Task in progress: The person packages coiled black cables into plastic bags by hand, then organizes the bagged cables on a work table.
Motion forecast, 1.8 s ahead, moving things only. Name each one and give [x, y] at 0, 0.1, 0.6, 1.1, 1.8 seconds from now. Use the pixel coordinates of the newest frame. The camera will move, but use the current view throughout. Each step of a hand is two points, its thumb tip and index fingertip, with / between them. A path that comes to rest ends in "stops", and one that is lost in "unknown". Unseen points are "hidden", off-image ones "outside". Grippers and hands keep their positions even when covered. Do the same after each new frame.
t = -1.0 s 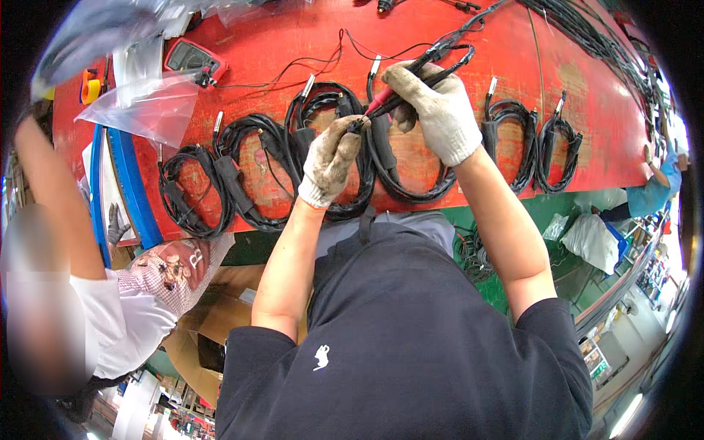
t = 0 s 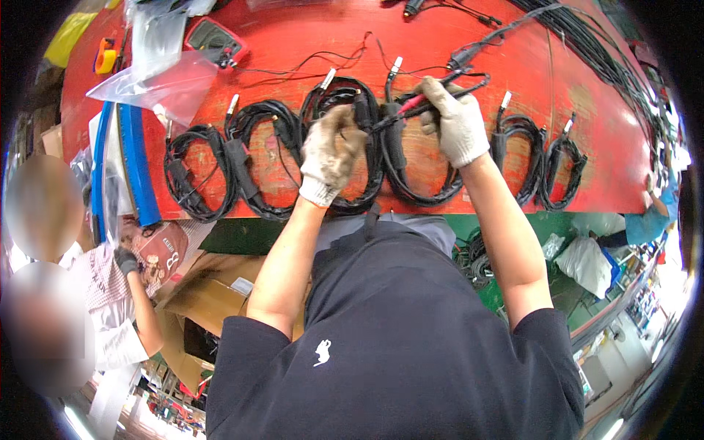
left hand: [356, 131]/[344, 116] [324, 131]/[310, 122] [339, 137]/[317, 115] stops
right hand: [430, 80]/[421, 93] [436, 78]/[426, 90] [444, 77]/[435, 87] stops

